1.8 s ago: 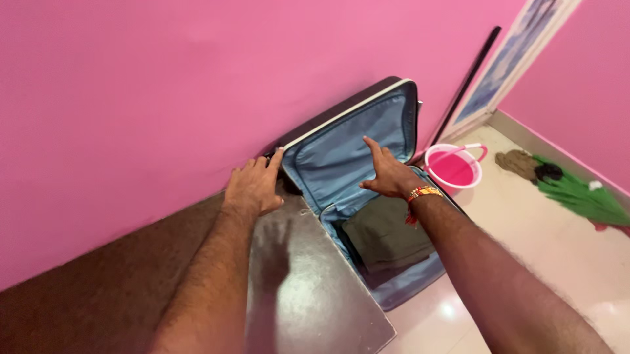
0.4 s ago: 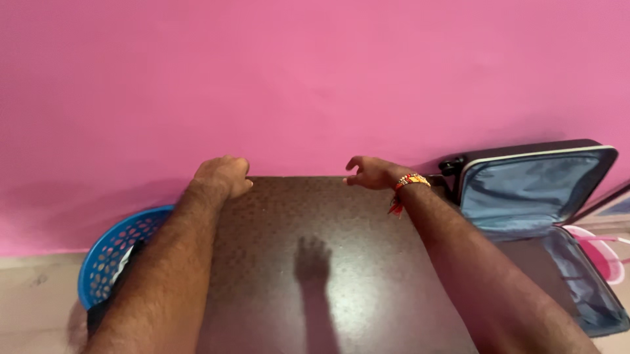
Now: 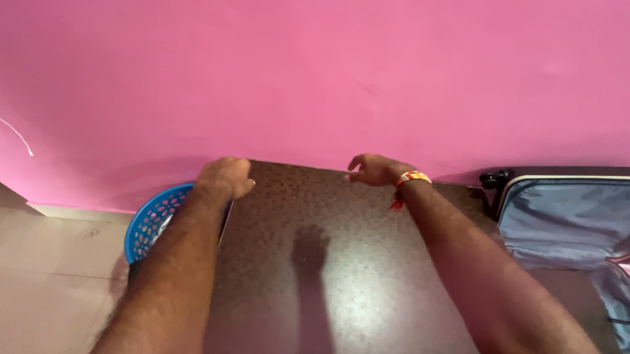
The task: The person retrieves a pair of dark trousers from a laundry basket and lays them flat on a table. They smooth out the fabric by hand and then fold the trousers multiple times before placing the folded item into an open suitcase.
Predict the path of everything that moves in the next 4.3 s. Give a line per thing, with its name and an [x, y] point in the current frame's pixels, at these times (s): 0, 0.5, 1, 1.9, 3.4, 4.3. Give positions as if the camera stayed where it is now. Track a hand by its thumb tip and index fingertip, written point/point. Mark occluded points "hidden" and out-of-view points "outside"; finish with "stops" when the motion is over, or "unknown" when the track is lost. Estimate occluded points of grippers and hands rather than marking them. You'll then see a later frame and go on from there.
dark trousers: [138, 267] [138, 267] [138, 267] [138, 267] [138, 267] [104, 241]
left hand: [253, 182]/[243, 172] [225, 187]/[220, 180] [228, 194]/[218, 185] [227, 191]/[219, 185] [125, 285]/[123, 280] [135, 285]/[130, 277]
right hand: [347, 178]/[352, 170] [330, 178]/[336, 176] [313, 186]/[319, 185] [300, 188]/[306, 186] [173, 257]/[178, 254] [174, 265]/[176, 268]

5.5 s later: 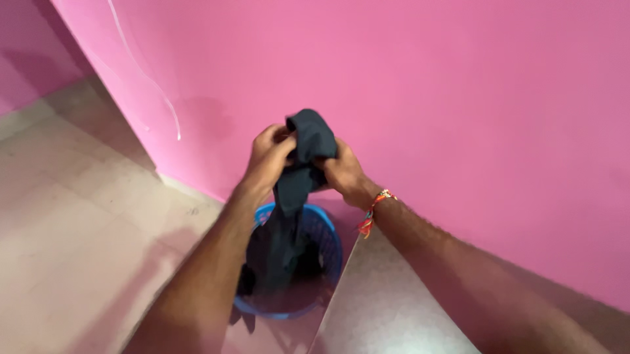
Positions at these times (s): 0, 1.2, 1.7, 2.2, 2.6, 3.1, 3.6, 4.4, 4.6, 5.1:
dark trousers: [295, 187] [500, 235] outside outside outside outside outside outside outside outside
left hand: [295, 135]/[297, 132] [506, 149]/[479, 159] outside outside outside outside outside outside outside/[623, 312] [602, 298]/[595, 286]
right hand: [313, 155]/[311, 142] outside outside outside outside outside outside outside outside outside

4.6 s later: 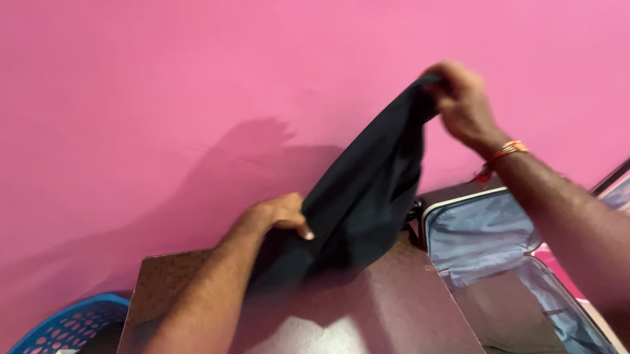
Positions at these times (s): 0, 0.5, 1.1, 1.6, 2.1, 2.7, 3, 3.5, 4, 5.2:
dark trousers: [354, 211] [376, 177] [376, 206] [310, 192] [318, 232] [315, 282] [308, 271] [301, 262] [292, 264] [313, 263]
left hand: [307, 235]/[299, 213] [274, 220]/[276, 209] [257, 269]/[251, 255] [165, 190]/[167, 175] [205, 260]/[224, 238] [261, 278]/[248, 286] [290, 275]/[280, 250] [289, 259]/[280, 233] [260, 248]/[256, 233] [248, 264]/[242, 257]
right hand: [427, 87]/[426, 78] [502, 57]/[500, 51] [507, 66]/[504, 58] [468, 123]/[466, 112] [461, 200]/[450, 195] [421, 280]/[422, 276] [374, 249]/[378, 227] [363, 236]/[369, 218] [322, 248]/[327, 227] [431, 195]/[419, 189]

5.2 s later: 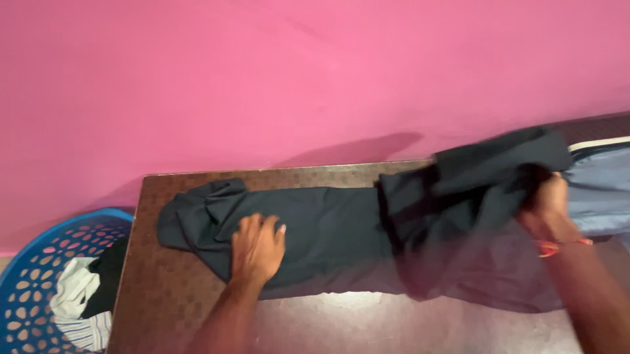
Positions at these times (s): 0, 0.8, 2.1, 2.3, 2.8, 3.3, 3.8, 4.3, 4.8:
dark trousers: [364, 236] [355, 231] [327, 230] [324, 232] [342, 241] [346, 251] [331, 247] [338, 261] [319, 251]
left hand: [283, 229]/[275, 218] [273, 247]/[258, 215] [137, 226]/[129, 208] [132, 235]/[102, 220] [253, 265]/[231, 233] [182, 239]/[174, 235] [151, 272]/[131, 270] [133, 320]/[121, 314] [245, 249]/[225, 221]
right hand: [544, 162]/[524, 152] [407, 219]/[406, 192] [332, 238]/[334, 203] [335, 242]/[334, 206] [397, 215]/[411, 189] [358, 234]/[367, 197] [357, 233]/[366, 197] [283, 269]/[292, 229] [327, 243]/[341, 207]

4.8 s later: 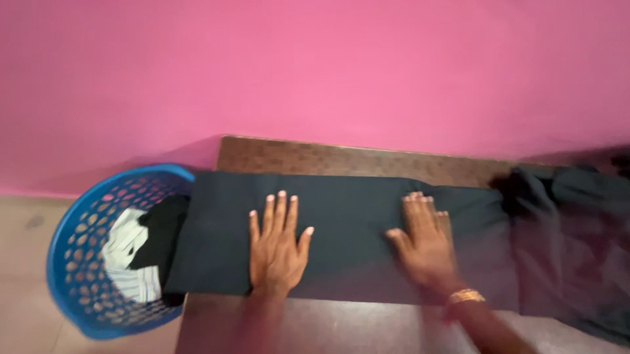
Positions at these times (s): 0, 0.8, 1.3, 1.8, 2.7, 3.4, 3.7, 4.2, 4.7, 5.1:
dark trousers: [384, 241] [408, 235] [418, 229] [445, 232] [436, 234] [439, 235] [438, 234] [439, 229] [389, 235] [393, 236]
left hand: [309, 227]/[291, 196] [307, 219]/[292, 187] [305, 211]/[290, 177] [452, 231]/[448, 192] [454, 242]/[444, 196] [452, 242]/[445, 199] [452, 241]/[443, 196] [450, 237]/[432, 192] [354, 221]/[336, 188] [272, 219]/[257, 186]
right hand: [390, 234]/[408, 199] [466, 227]/[484, 193] [463, 205]/[486, 180] [540, 244]/[570, 218] [496, 200]/[504, 191] [498, 194]/[495, 175] [471, 191]/[469, 175] [460, 212]/[467, 181] [406, 218]/[416, 190] [403, 230]/[415, 197]

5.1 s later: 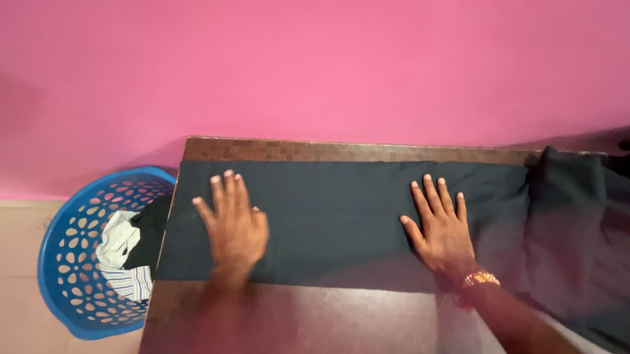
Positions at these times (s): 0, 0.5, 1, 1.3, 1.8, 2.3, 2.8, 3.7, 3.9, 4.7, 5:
dark trousers: [394, 226] [388, 224] [382, 221] [403, 218] [401, 222] [410, 223] [386, 228] [378, 228] [374, 227] [417, 233] [424, 236]
left hand: [264, 210]/[247, 175] [220, 206]/[201, 174] [257, 207]/[247, 173] [263, 207]/[252, 172] [263, 205]/[253, 170] [264, 204]/[253, 168] [260, 208]/[250, 172] [211, 190]/[187, 160] [274, 200]/[254, 168] [308, 211]/[291, 175] [308, 211]/[295, 175]
right hand: [405, 219]/[418, 183] [405, 217]/[417, 181] [402, 214]/[412, 178] [338, 209]/[353, 176] [429, 220]/[447, 190] [459, 222]/[488, 193] [388, 211]/[407, 180] [387, 217]/[402, 184] [383, 217]/[397, 183] [533, 244]/[536, 231] [549, 256]/[549, 238]

